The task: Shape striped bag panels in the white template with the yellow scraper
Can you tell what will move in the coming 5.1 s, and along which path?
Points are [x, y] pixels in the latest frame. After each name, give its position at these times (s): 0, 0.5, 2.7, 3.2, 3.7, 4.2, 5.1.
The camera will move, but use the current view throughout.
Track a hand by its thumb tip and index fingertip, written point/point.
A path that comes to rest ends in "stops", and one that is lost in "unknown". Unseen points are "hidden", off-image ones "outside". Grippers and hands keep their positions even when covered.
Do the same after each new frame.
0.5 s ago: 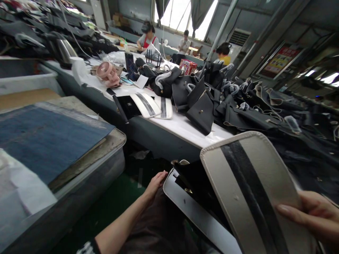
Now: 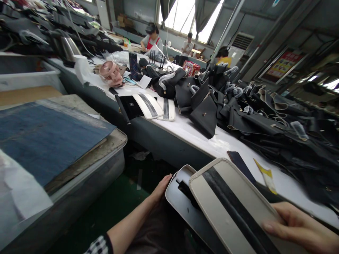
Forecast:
cream bag panel with dark stripe and black lining: [236, 213] [232, 210] [209, 206] [212, 208] [218, 214] [223, 219] [227, 224]
right hand: [263, 223]/[258, 230] [239, 201]/[235, 204] [184, 198]/[187, 176] [177, 194]/[181, 173] [178, 197]/[184, 173] [180, 197]/[185, 174] [181, 200]/[190, 177]

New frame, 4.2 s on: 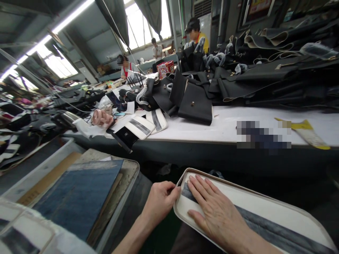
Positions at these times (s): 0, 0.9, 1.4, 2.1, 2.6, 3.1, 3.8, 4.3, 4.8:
cream bag panel with dark stripe and black lining: [249, 220] [259, 225] [255, 224] [253, 219] [252, 219] [251, 216] [247, 210] [242, 214] [244, 216]
left hand: [179, 186]/[178, 197] [184, 184]/[186, 193] [184, 184]/[182, 191] [180, 182]/[178, 189] [181, 183]/[180, 190] [187, 184]/[184, 186] [189, 180]/[181, 185] [185, 184]/[179, 189] [189, 184]/[187, 169]
right hand: [193, 209]/[187, 182] [195, 212]/[192, 183] [194, 211]/[192, 182] [190, 210]/[189, 180] [192, 211]/[191, 180] [194, 211]/[190, 180] [194, 206]/[191, 176] [194, 210]/[188, 180] [196, 230]/[196, 174]

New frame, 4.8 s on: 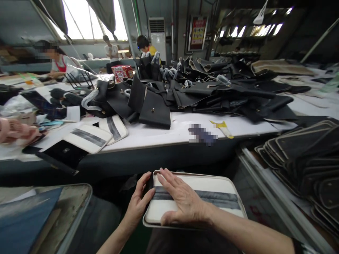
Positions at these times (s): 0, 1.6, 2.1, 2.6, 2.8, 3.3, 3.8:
cream bag panel with dark stripe and black lining: [195, 198] [206, 194] [202, 197] [193, 198] [191, 197] [188, 193] [187, 196]
left hand: [152, 188]/[150, 174] [243, 228]/[249, 208] [241, 228]/[250, 209] [238, 227]/[244, 209] [238, 226]/[241, 203] [236, 226]/[243, 198] [235, 223]/[241, 199]

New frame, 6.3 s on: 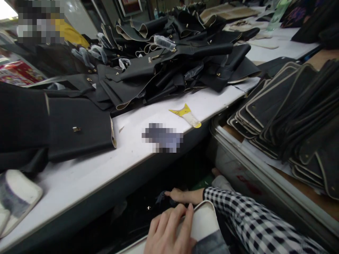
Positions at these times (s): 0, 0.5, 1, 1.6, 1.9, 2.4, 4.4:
cream bag panel with dark stripe and black lining: [180, 243] [174, 251] outside outside outside outside outside

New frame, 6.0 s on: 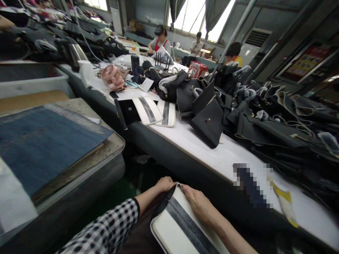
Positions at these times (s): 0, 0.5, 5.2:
cream bag panel with dark stripe and black lining: [188, 227] [208, 252] [209, 252]
right hand: [184, 187]/[177, 187] [216, 226]/[205, 212] outside

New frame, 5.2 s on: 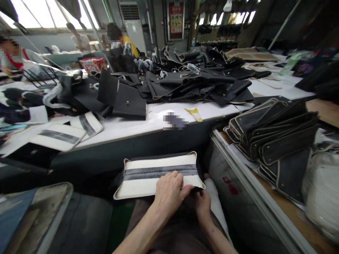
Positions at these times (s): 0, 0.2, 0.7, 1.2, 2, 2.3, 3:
cream bag panel with dark stripe and black lining: [160, 172] [158, 173] [157, 173] [156, 174] [152, 176] [151, 175] [156, 172]
left hand: [190, 185]/[181, 187] [190, 186]/[181, 187] [180, 192]/[178, 187] [154, 195]/[153, 198] [131, 199]/[134, 199] [129, 200]/[135, 199] [129, 193]/[126, 194]
right hand: [197, 189]/[196, 187] [201, 211]/[196, 201] [184, 206]/[182, 192] [174, 205]/[174, 189] [156, 209]/[154, 193] [155, 207]/[152, 193] [140, 209]/[139, 196]

